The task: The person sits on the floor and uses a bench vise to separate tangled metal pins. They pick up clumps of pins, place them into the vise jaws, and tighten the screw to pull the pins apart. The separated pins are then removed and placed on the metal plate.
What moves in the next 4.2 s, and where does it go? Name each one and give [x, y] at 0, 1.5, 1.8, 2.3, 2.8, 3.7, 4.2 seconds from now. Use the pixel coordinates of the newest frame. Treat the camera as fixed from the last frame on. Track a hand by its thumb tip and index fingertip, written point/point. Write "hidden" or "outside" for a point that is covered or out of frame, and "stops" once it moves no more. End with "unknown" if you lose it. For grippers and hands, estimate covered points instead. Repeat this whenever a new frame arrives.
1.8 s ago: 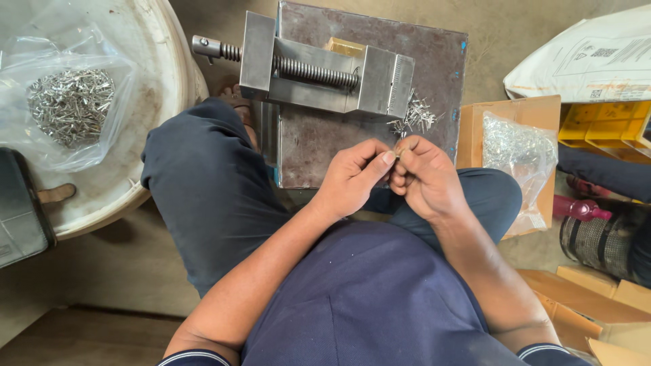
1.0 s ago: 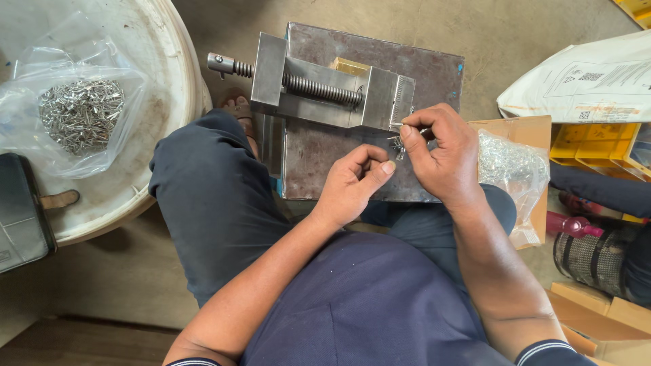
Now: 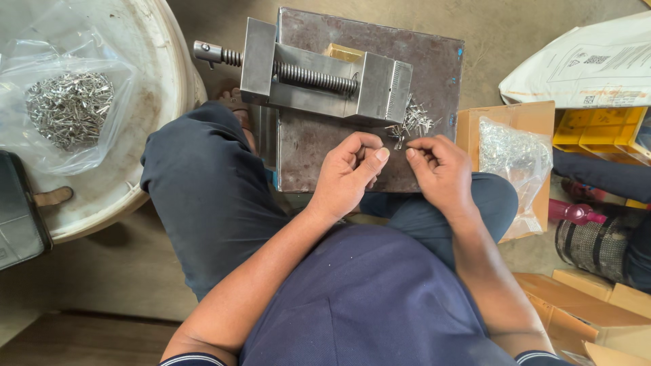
small metal pin: [407, 148] [398, 156] stops
left hand: [383, 154]/[383, 151] [395, 163]/[399, 156] [393, 163]/[400, 163] [392, 161]/[391, 172] stops
right hand: [409, 150]/[412, 144] [413, 152]/[407, 155] [412, 153]/[405, 158] [402, 162]/[401, 160] stops

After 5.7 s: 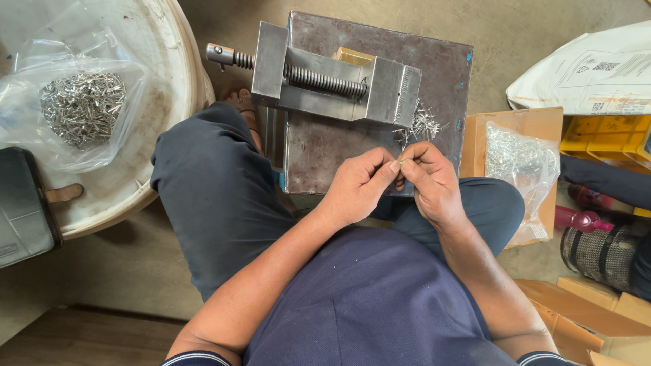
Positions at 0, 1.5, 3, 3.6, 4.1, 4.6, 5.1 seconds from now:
small metal pin: [400, 161] [397, 160] [390, 118] [393, 153] [403, 175] [412, 149] [392, 123]
left hand: [399, 163]/[395, 176] [393, 165]/[394, 176] [381, 152]/[381, 166] [386, 156]/[385, 171] [400, 178]/[393, 178] [408, 146]/[386, 81] [386, 127]/[366, 77]
right hand: [409, 163]/[404, 161] [408, 160]/[404, 159] [397, 117]/[402, 114] [399, 156]/[402, 145] [405, 180]/[406, 175] [421, 155]/[425, 149] [398, 125]/[400, 119]

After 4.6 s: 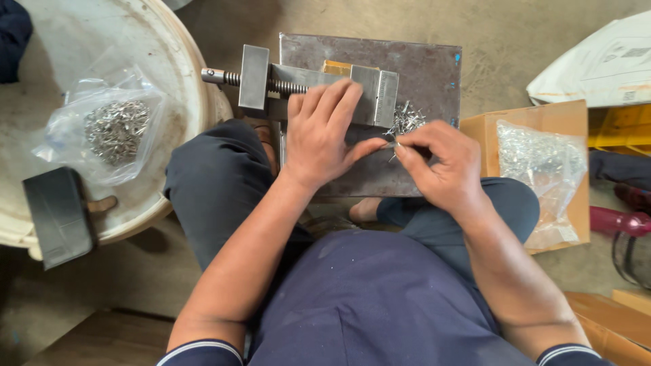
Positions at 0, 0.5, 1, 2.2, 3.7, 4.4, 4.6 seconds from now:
small metal pin: [394, 144] [371, 121] [370, 119] hidden [386, 144] [375, 119] [371, 118]
left hand: [387, 141]/[356, 82] [366, 125]/[339, 80] [363, 127]/[340, 81] [367, 121]/[345, 77] [376, 149]/[365, 132] [372, 126]/[343, 97] [371, 126]/[344, 98]
right hand: [404, 149]/[406, 143] [377, 122]/[377, 116] [378, 122]/[376, 114] [358, 158]/[360, 155] [393, 139]/[396, 136] [381, 119]/[385, 113] [379, 119]/[380, 111]

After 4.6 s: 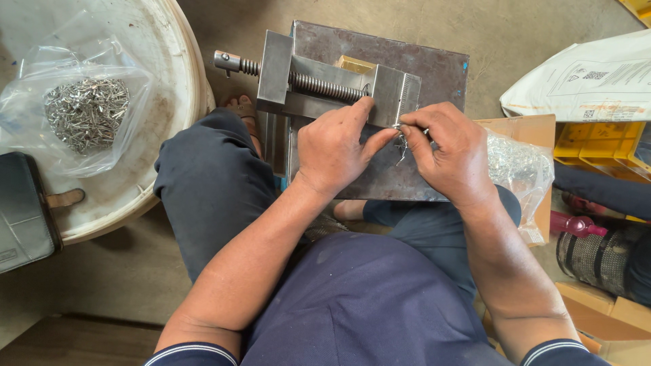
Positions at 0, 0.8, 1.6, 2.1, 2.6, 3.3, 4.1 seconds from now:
steel bench vise: [337, 89] [337, 89] [337, 89] [304, 89] [319, 82] [310, 55] [301, 53]
left hand: [396, 133]/[370, 101] [348, 113]/[320, 97] [211, 25]/[201, 12] [216, 24]/outside [229, 13]/outside outside outside
right hand: [404, 127]/[407, 119] [427, 165]/[421, 158] [415, 142]/[411, 135] [386, 145]/[386, 138] [405, 139]/[402, 133] [391, 136]/[386, 130] [302, 65]/outside

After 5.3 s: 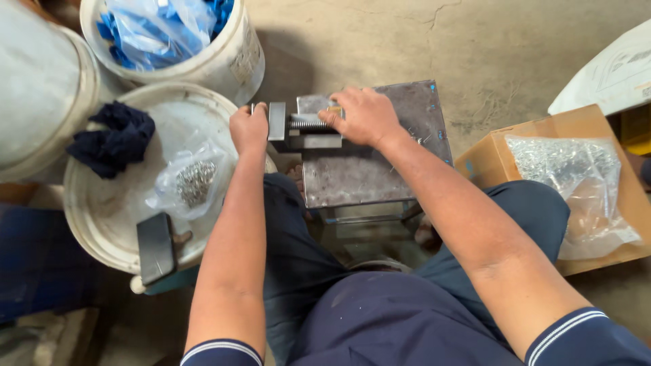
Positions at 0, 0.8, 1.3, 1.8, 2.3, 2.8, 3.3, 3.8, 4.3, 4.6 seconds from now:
brass block: [335, 109] [335, 116] [384, 68] [381, 77] [355, 78] [356, 89] [355, 99] hidden hidden hidden
left hand: [262, 103]/[260, 115] [260, 110]/[262, 124] [274, 108]/[237, 92] [356, 142]/[358, 92] [355, 140]/[359, 96] [354, 141]/[363, 102] [356, 143]/[365, 97] [356, 143]/[361, 98] stops
right hand: [322, 115]/[335, 100] [312, 103]/[328, 117] [376, 37]/[383, 36] [397, 22]/[391, 58] [371, 31]/[377, 73] [370, 46]/[377, 81] [370, 60]/[379, 97] [363, 71]/[374, 101] [369, 75]/[377, 109] [373, 63]/[379, 100]

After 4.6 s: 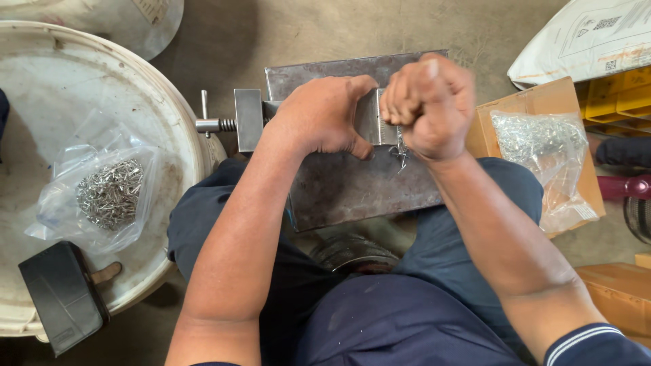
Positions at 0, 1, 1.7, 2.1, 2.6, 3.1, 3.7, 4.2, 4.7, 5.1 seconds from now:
steel bench vise: [313, 119] [311, 121] [322, 126] [323, 128] [306, 126] [288, 124] [289, 124] [278, 115] stops
brass block: hidden [405, 60] [314, 97] stops
left hand: [364, 159]/[371, 92] [363, 163]/[359, 77] [253, 43]/[228, 37] [259, 68]/[253, 69] [217, 85]/[217, 85] [205, 104]/[207, 105] [200, 100]/[200, 98] [187, 97]/[184, 107] [181, 97]/[178, 105] [177, 97]/[173, 103]
right hand: [438, 70]/[421, 115] outside/[425, 29] [318, 78]/[324, 70] [329, 161]/[326, 105] [322, 158]/[320, 113] [302, 152]/[301, 109] [308, 156]/[311, 115] [317, 143]/[324, 111] [320, 135]/[329, 107] [319, 132]/[327, 105]

